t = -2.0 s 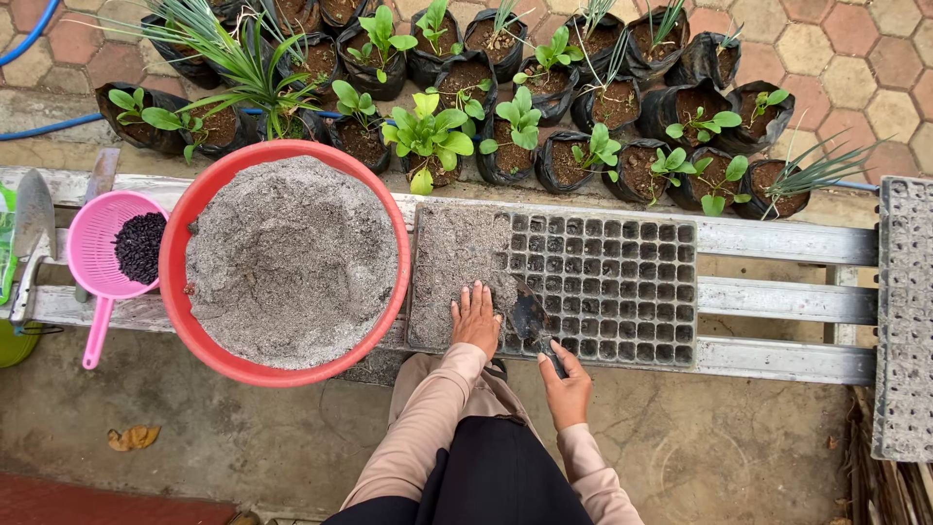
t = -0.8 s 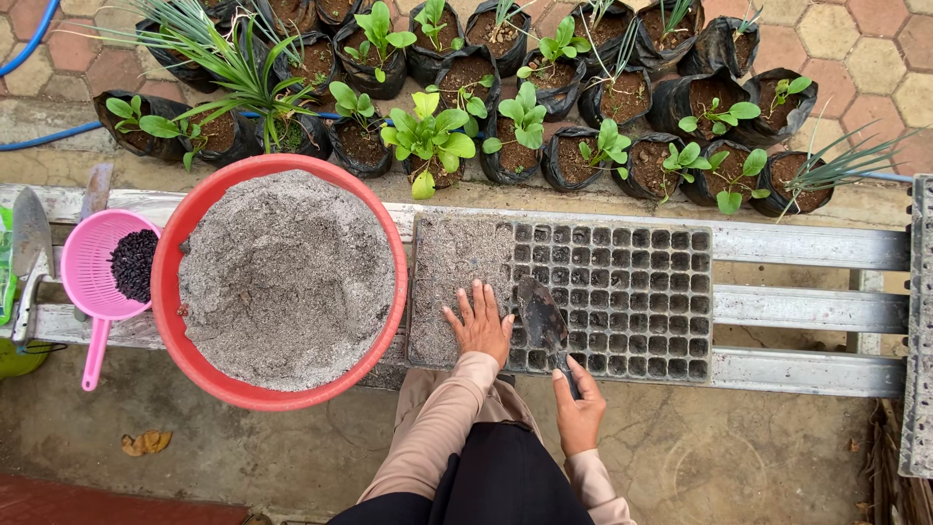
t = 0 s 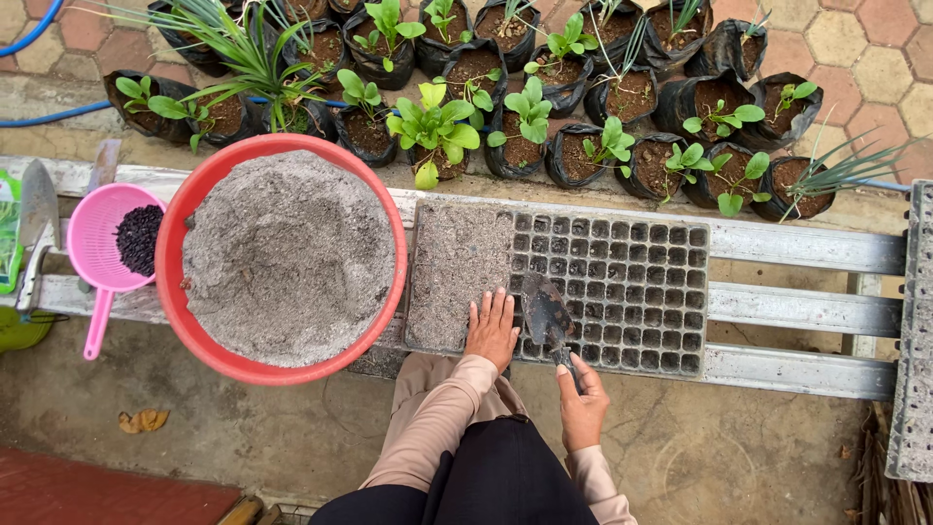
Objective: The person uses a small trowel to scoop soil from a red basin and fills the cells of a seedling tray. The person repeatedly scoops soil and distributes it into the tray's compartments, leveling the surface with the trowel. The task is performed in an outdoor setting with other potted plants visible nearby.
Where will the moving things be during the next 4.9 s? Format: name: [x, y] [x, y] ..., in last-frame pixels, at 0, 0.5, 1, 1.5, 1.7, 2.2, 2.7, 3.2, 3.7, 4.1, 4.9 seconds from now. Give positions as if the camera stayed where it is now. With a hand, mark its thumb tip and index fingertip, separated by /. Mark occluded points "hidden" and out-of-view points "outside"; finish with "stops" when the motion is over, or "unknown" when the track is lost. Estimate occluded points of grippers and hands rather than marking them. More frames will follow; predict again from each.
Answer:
small dark trowel with black handle: [551, 324] [556, 324] [435, 330] [329, 329] [328, 325] [345, 322] [322, 309] [327, 306] [366, 320] [484, 355] [534, 353]
left hand: [517, 329]/[509, 296] [467, 333]/[458, 303] [379, 343]/[349, 319] [298, 340]/[264, 317] [277, 334]/[250, 306] [273, 328]/[256, 300] [278, 334]/[263, 304] [282, 324]/[265, 294] [312, 314]/[288, 281] [413, 338]/[403, 299] [500, 339]/[490, 303]
right hand: [562, 369]/[571, 355] [571, 372]/[575, 355] [466, 368]/[469, 344] [355, 362]/[361, 343] [348, 355]/[357, 337] [361, 339]/[374, 326] [333, 323]/[345, 312] [338, 324]/[348, 312] [380, 350]/[386, 333] [493, 385]/[503, 369] [539, 390]/[549, 377]

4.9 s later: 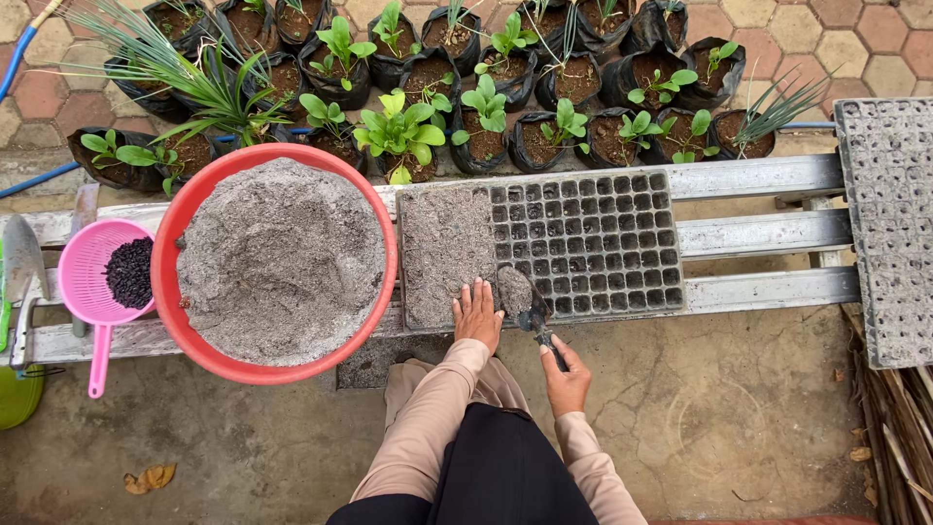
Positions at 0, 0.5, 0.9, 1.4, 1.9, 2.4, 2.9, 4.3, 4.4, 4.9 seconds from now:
small dark trowel with black handle: [534, 316] [543, 315] [539, 317] [536, 315] [536, 298] [543, 305] [549, 303] [525, 315] stops
left hand: [500, 313]/[485, 282] [501, 312]/[482, 279] [505, 312]/[484, 279] [508, 312]/[485, 280] [509, 302]/[487, 271] [518, 317]/[507, 284] [521, 307]/[507, 274] [471, 318]/[434, 285] [471, 320]/[434, 289] [462, 294]/[458, 282]
right hand: [545, 350]/[552, 337] [549, 350]/[556, 338] [545, 352]/[553, 341] [544, 351]/[552, 339] [543, 331]/[552, 319] [553, 343]/[558, 332] [558, 341]/[563, 330] [539, 352]/[547, 338] stops

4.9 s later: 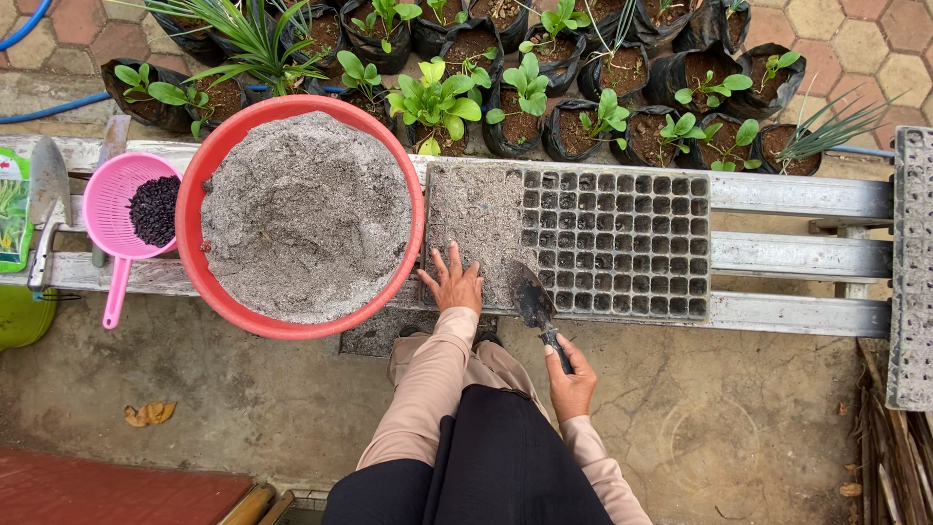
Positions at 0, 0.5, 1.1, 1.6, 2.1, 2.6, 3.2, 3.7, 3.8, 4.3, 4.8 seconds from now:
small dark trowel with black handle: [538, 309] [528, 295] [426, 286] [371, 273] [347, 271] [365, 269] [368, 268] [476, 292] [508, 301] [537, 302] [555, 304]
left hand: [481, 280]/[478, 267] [482, 268]/[483, 263] [349, 290]/[345, 272] [317, 279]/[307, 253] [313, 282]/[310, 255] [308, 276]/[302, 247] [318, 262]/[309, 232] [419, 271]/[414, 238] [449, 281]/[448, 246] [507, 298]/[497, 264] [513, 282]/[495, 249]
right hand: [549, 349]/[558, 336] [542, 333]/[549, 318] [448, 315]/[452, 300] [384, 298]/[395, 284] [355, 288]/[367, 277] [375, 288]/[389, 276] [381, 290]/[391, 278] [483, 332]/[493, 318] [513, 340]/[522, 327] [543, 339]/[553, 328] [560, 341]/[568, 331]

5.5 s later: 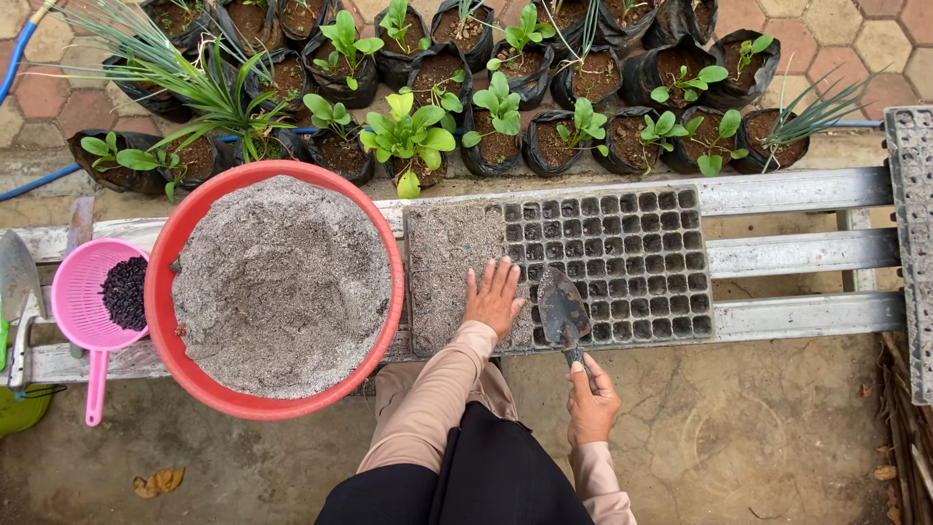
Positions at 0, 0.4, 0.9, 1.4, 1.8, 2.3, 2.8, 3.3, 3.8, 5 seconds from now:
small dark trowel with black handle: [564, 321] [559, 316] [539, 293] [534, 268] [522, 289] [391, 298] [344, 313] [355, 317] [491, 318] [538, 288]
left hand: [522, 299]/[515, 266] [482, 272]/[461, 240] [503, 282]/[485, 251] [501, 281]/[484, 251] [485, 301]/[473, 267] [349, 316]/[326, 291] [317, 325]/[304, 300] [305, 312]/[288, 283] [407, 300]/[396, 262] [499, 253]/[475, 220]
right hand: [577, 368]/[583, 355] [572, 363]/[578, 350] [554, 334]/[560, 322] [548, 305]/[555, 293] [541, 333]/[543, 319] [413, 328]/[419, 313] [360, 329]/[372, 312] [372, 335]/[380, 322] [503, 356]/[509, 340] [553, 324]/[557, 312]

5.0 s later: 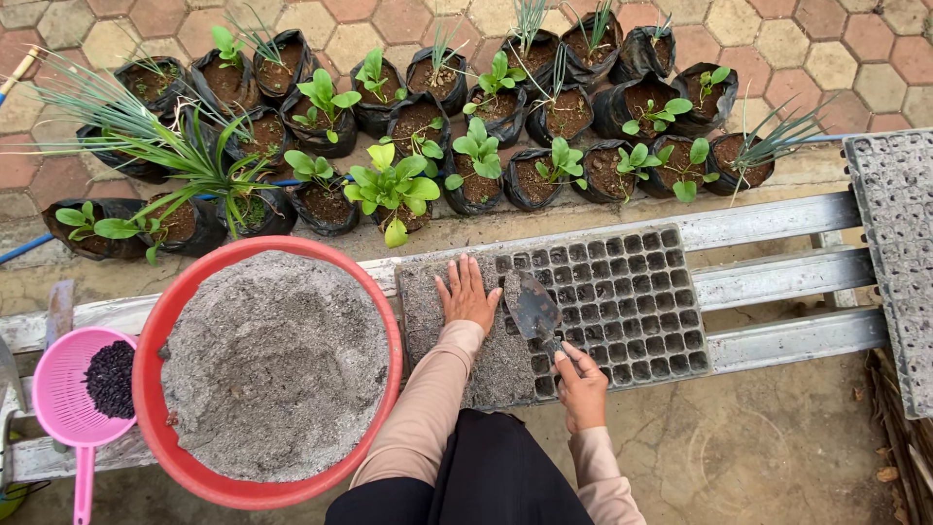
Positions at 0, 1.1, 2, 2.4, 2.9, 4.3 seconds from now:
small dark trowel with black handle: [541, 321] [549, 328] [439, 351] [343, 365] [337, 357] [334, 384]
left hand: [498, 289]/[470, 258] [509, 335]/[503, 306] [415, 368]/[395, 336] [312, 383]/[286, 357] [291, 394]/[271, 364] [286, 399]/[265, 372]
right hand: [560, 356]/[562, 343] [561, 368]/[568, 353] [475, 392]/[475, 374] [369, 394]/[376, 376] [353, 387]/[366, 366] [356, 396]/[362, 383]

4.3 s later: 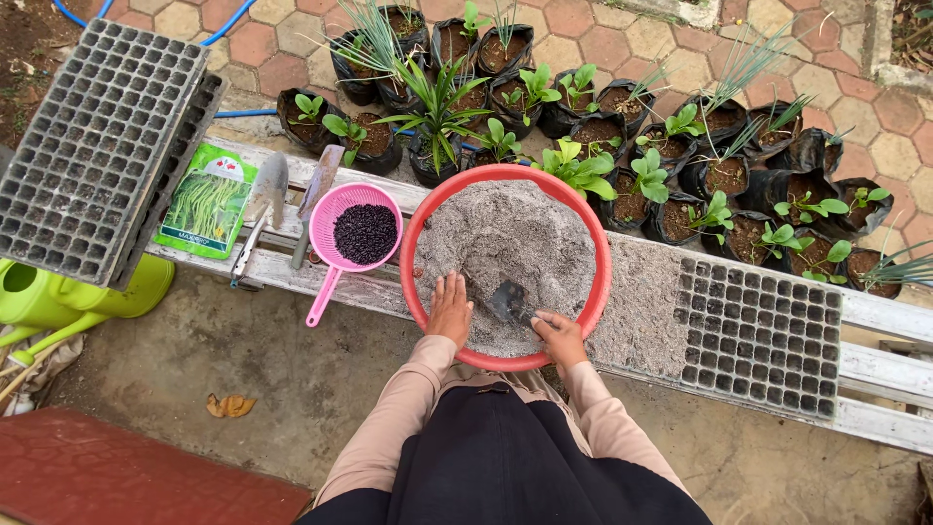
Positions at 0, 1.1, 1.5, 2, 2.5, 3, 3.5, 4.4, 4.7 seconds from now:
small dark trowel with black handle: [513, 306] [701, 348] [704, 336] [707, 331] [709, 325] [714, 333] [717, 303] [728, 309] [715, 305]
left hand: [470, 303]/[460, 275] [657, 313]/[653, 280] [669, 317]/[659, 285] [670, 317]/[660, 288] [670, 308]/[657, 278] [667, 312]/[657, 280] [674, 298]/[664, 268] [687, 313]/[684, 285] [668, 323]/[660, 292]
right hand: [534, 321]/[533, 315] [714, 380]/[711, 371] [716, 374]/[715, 367] [715, 359]/[718, 352] [716, 357]/[716, 349] [725, 366]/[726, 358] [724, 334]/[725, 326] [737, 345]/[738, 338] [733, 349]/[728, 338]

